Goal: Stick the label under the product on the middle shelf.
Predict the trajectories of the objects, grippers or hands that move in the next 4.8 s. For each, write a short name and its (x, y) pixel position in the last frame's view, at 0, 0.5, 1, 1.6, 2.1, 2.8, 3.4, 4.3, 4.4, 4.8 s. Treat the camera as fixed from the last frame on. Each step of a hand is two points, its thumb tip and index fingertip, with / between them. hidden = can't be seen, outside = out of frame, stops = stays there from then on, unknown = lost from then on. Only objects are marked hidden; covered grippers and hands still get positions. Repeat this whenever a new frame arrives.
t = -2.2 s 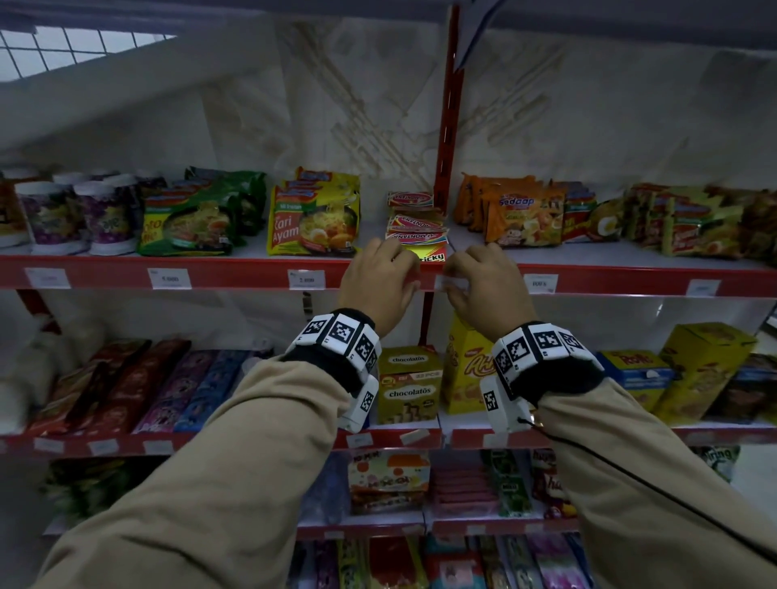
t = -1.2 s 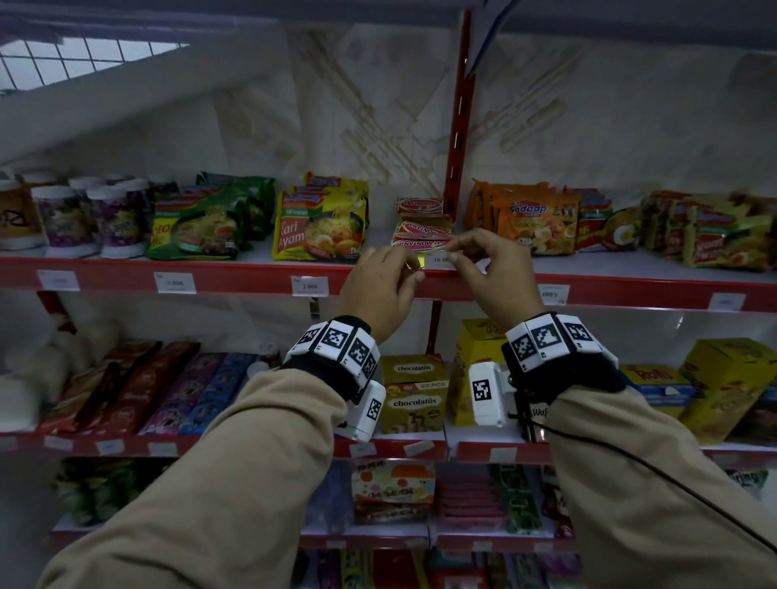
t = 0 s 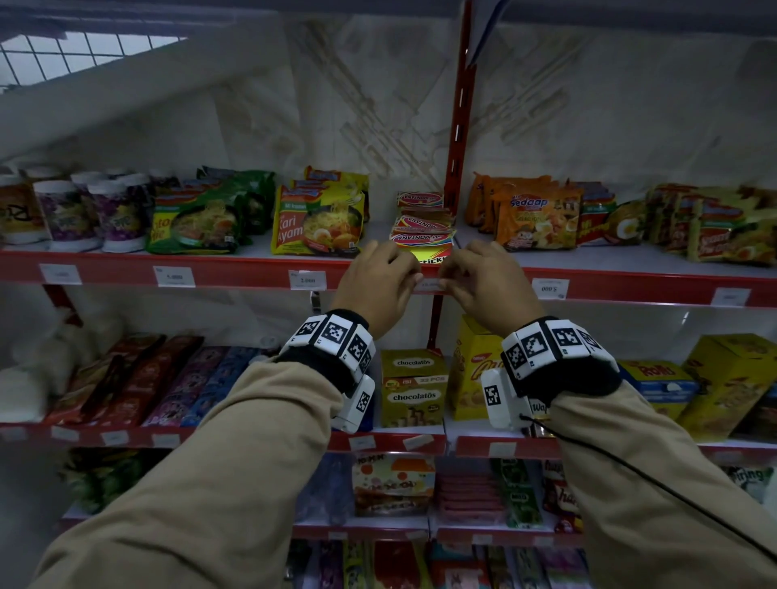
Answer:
white 5.000 price label: (550, 289) (550, 289) (550, 289) (550, 289) (550, 289) (551, 291) (576, 256) (575, 275) (575, 276) (573, 284)
left hand: (416, 274)/(408, 272) (415, 273)/(407, 271) (410, 274)/(400, 269) (487, 289)/(493, 263) (526, 290)/(525, 271) (510, 287)/(519, 275) (540, 272)/(526, 261) (563, 281)/(550, 265) (564, 281)/(553, 264) (558, 277)/(546, 272)
right hand: (441, 281)/(443, 274) (447, 284)/(450, 271) (452, 283)/(463, 268) (533, 293)/(544, 279) (539, 294)/(555, 274) (547, 291)/(551, 274) (571, 257)/(581, 243) (586, 267)/(578, 265) (586, 268)/(578, 265) (584, 282)/(586, 275)

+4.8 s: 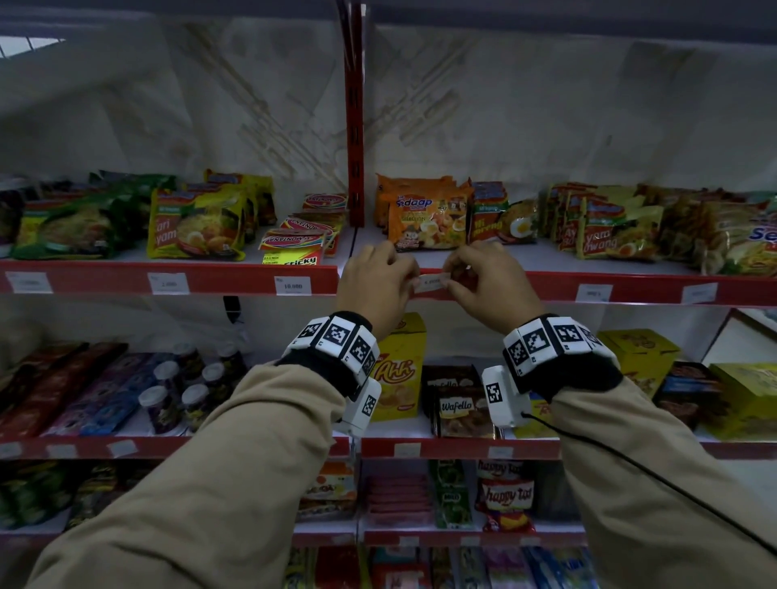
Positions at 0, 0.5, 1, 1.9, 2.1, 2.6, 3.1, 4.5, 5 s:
small white price label: (594, 293) (594, 293) (594, 293) (594, 293) (594, 293) (594, 293) (594, 293) (544, 270) (540, 286)
left hand: (415, 276)/(409, 272) (416, 279)/(409, 276) (412, 280)/(409, 277) (404, 291)/(400, 269) (437, 290)/(435, 263) (556, 306)/(560, 268) (566, 292)/(563, 276) (541, 283)/(535, 264) (537, 280)/(527, 277)
right hand: (442, 281)/(445, 274) (445, 287)/(447, 282) (448, 286)/(451, 282) (487, 297)/(495, 280) (520, 298)/(530, 281) (606, 303)/(616, 283) (598, 298)/(600, 279) (568, 265)/(563, 265) (555, 287)/(554, 279)

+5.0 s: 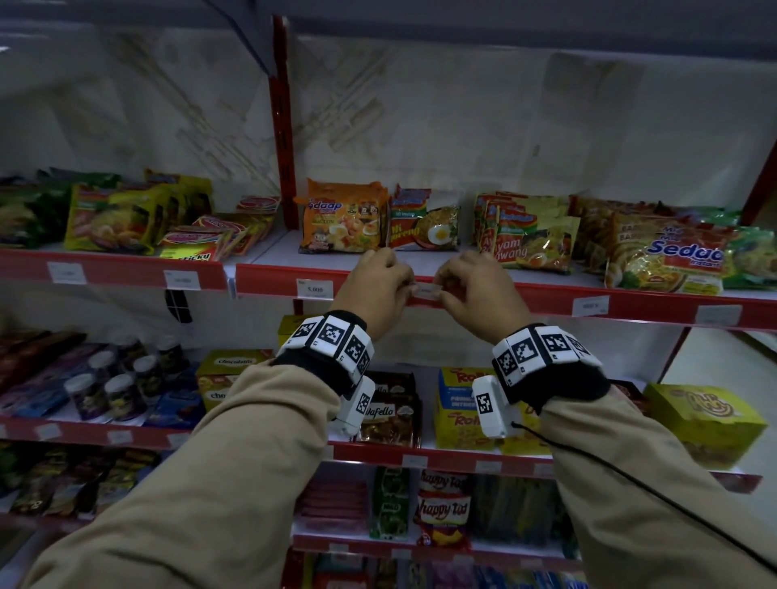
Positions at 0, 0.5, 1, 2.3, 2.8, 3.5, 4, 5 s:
small white price label: (590, 306) (590, 306) (590, 306) (590, 306) (590, 306) (578, 274) (566, 280) (562, 303)
left hand: (413, 284)/(408, 280) (412, 284)/(406, 282) (411, 283)/(404, 282) (540, 312)/(547, 280) (554, 303)/(551, 287) (570, 281)/(551, 271) (558, 285)/(552, 276) (552, 293)/(544, 292)
right hand: (435, 291)/(436, 284) (435, 293)/(436, 288) (436, 295)/(438, 287) (572, 313)/(589, 295) (577, 313)/(591, 295) (591, 276)/(597, 260) (594, 272)/(588, 271) (581, 303)/(580, 297)

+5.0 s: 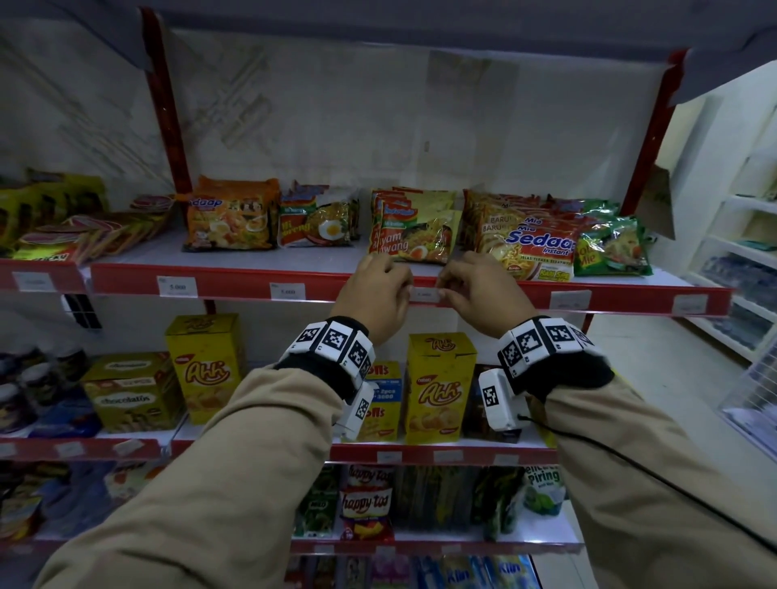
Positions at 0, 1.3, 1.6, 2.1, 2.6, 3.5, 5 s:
faded white price label: (569, 300) (569, 300) (569, 300) (569, 300) (569, 300) (568, 287) (553, 267)
left hand: (407, 284)/(404, 283) (403, 282)/(399, 274) (436, 290)/(430, 268) (522, 303)/(524, 277) (531, 297)/(525, 288) (530, 295)/(525, 291) (537, 286)/(517, 287)
right hand: (438, 293)/(440, 287) (480, 305)/(487, 289) (513, 305)/(523, 290) (548, 306)/(565, 291) (551, 308)/(566, 289) (563, 289)/(563, 285) (566, 267)/(561, 263)

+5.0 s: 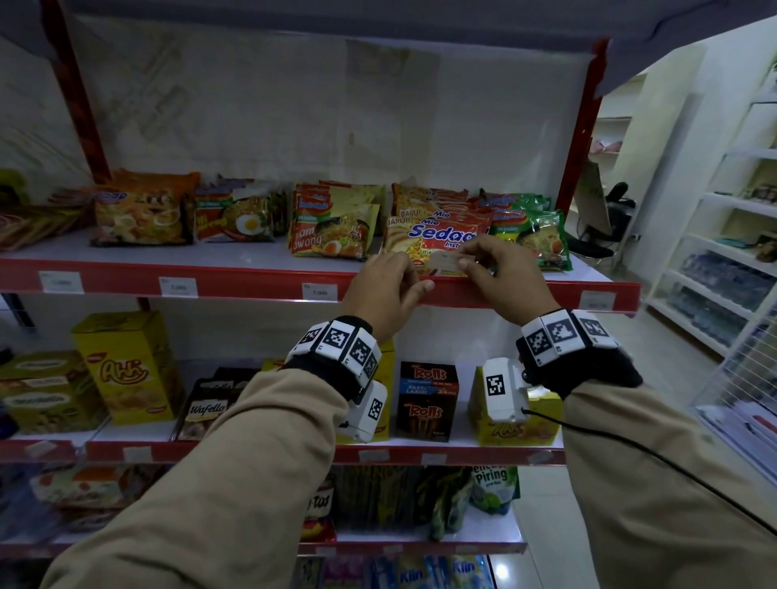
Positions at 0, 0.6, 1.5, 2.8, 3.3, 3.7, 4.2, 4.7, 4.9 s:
faded white price label: (447, 261) (439, 286) (439, 295) stops
left hand: (430, 281)/(412, 282) (423, 283)/(416, 276) (420, 285)/(416, 283) (418, 283)/(414, 280) (419, 283)/(414, 282) (419, 282)/(412, 283) (416, 285)/(413, 280) (417, 285)/(411, 276) (430, 284)/(430, 269)
right hand: (461, 261)/(456, 257) (451, 292)/(454, 281) (456, 299)/(456, 290) (456, 301)/(459, 289) (456, 300)/(456, 293) (459, 296)/(457, 291) (460, 297)/(459, 291) (482, 300)/(491, 287) (502, 303)/(519, 289)

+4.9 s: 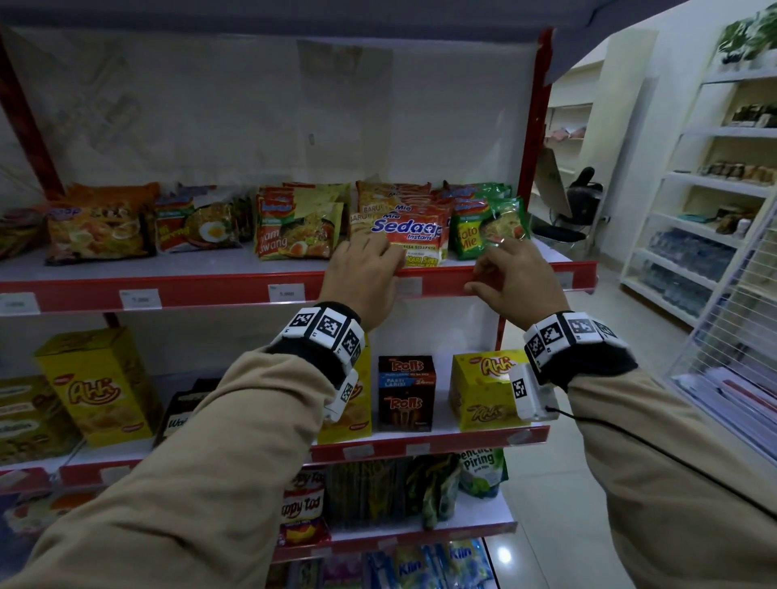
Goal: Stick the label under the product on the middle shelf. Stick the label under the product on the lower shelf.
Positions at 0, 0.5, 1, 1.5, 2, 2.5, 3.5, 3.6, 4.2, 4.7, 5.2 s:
faded white price label: (565, 279) (565, 279) (560, 283) (559, 257) (540, 258) (529, 263) (526, 284) stops
left hand: (395, 276)/(394, 262) (512, 291)/(514, 264) (529, 285)/(527, 271) (526, 269)/(518, 267) (520, 261)/(514, 264) (520, 267)/(509, 255) (514, 274)/(505, 272) (514, 273)/(504, 272) (511, 276)/(503, 269) (504, 281)/(501, 270) (493, 310)/(494, 284)
right hand: (467, 289)/(482, 275) (563, 285)/(568, 270) (560, 289)/(559, 272) (565, 256)/(560, 256) (550, 250)/(544, 242) (548, 259)/(542, 256) (540, 278)/(538, 274) (541, 278)/(538, 275) (548, 282)/(546, 272) (563, 285)/(554, 267) (555, 304)/(554, 273)

